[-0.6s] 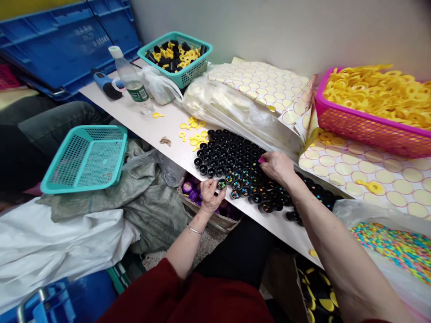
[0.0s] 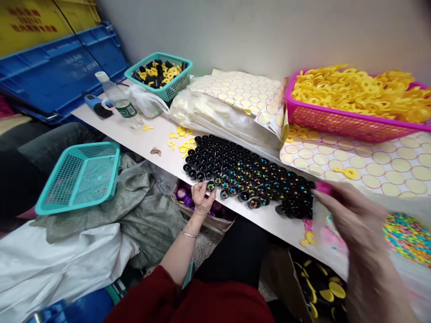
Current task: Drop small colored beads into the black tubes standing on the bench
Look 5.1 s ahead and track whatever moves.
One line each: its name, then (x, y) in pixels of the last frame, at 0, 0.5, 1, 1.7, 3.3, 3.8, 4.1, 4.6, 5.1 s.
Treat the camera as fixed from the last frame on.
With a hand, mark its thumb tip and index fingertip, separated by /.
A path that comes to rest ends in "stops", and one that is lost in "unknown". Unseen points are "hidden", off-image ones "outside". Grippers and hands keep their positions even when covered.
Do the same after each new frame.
small pink scoop: (323, 188) (343, 198) (364, 209) (265, 163) hidden (395, 199) (277, 164) (244, 154) (251, 153)
right hand: (301, 190)/(297, 187) (351, 219)/(362, 223) (359, 213)/(360, 207) (266, 166)/(263, 166) unknown

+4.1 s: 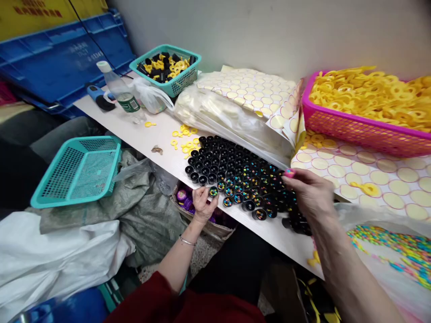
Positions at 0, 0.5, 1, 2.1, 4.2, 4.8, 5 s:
small pink scoop: (289, 174) (251, 159) (260, 159) (418, 229) hidden (243, 167) (267, 179)
right hand: (285, 176)/(290, 172) (252, 160)/(250, 161) (261, 164)/(258, 165) (394, 225)/(412, 226) unknown

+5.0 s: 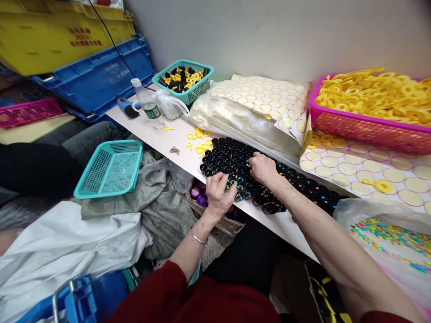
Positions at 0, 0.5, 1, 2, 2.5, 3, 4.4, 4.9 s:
small pink scoop: (277, 176) (381, 223) (411, 259) hidden hidden (321, 191) outside (396, 226)
clear plastic bag of colored beads: (391, 247) (391, 247) outside outside stops
left hand: (234, 183)/(230, 176) (310, 196)/(313, 189) (378, 232)/(364, 224) (328, 223)/(318, 218) (210, 184)/(210, 181) (208, 167)/(202, 162) (219, 165)/(206, 159) (218, 164)/(206, 159)
right hand: (256, 168)/(251, 168) (369, 219)/(365, 211) (394, 249)/(394, 251) unknown

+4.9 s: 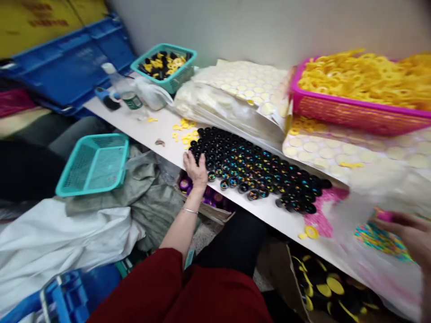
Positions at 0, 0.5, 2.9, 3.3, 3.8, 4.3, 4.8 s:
small pink scoop: (361, 201) (291, 169) (318, 171) (234, 151) (300, 184) (393, 231) (345, 212)
left hand: (201, 154)/(190, 149) (206, 158)/(201, 153) (210, 158)/(211, 159) (210, 159)/(211, 158) (209, 158)/(210, 158) (214, 161)/(215, 162) (265, 198)/(264, 198)

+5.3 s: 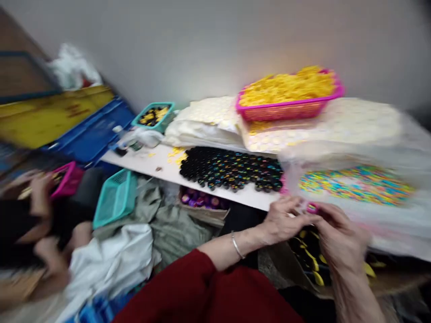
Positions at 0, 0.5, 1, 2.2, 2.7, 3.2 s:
small pink scoop: (312, 208) (220, 195) (188, 178) (239, 193) hidden hidden
left hand: (318, 218)/(311, 208) (223, 195)/(223, 193) (190, 179)/(189, 183) (232, 191)/(238, 194) (212, 181)/(212, 181) (194, 182)/(194, 183)
right hand: (303, 210)/(307, 204) (264, 236)/(266, 225) (242, 205)/(243, 203) (237, 198)/(240, 189) unknown

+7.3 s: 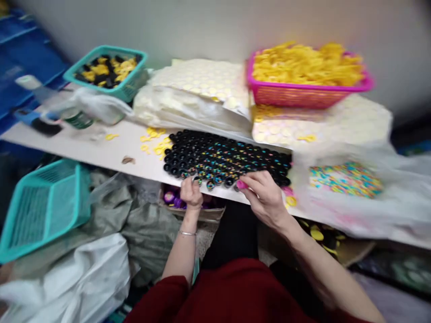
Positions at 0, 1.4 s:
small pink scoop: (241, 185) (373, 215)
left hand: (196, 182)/(194, 177) (230, 232)/(225, 231)
right hand: (243, 186)/(237, 184) (370, 217)/(367, 212)

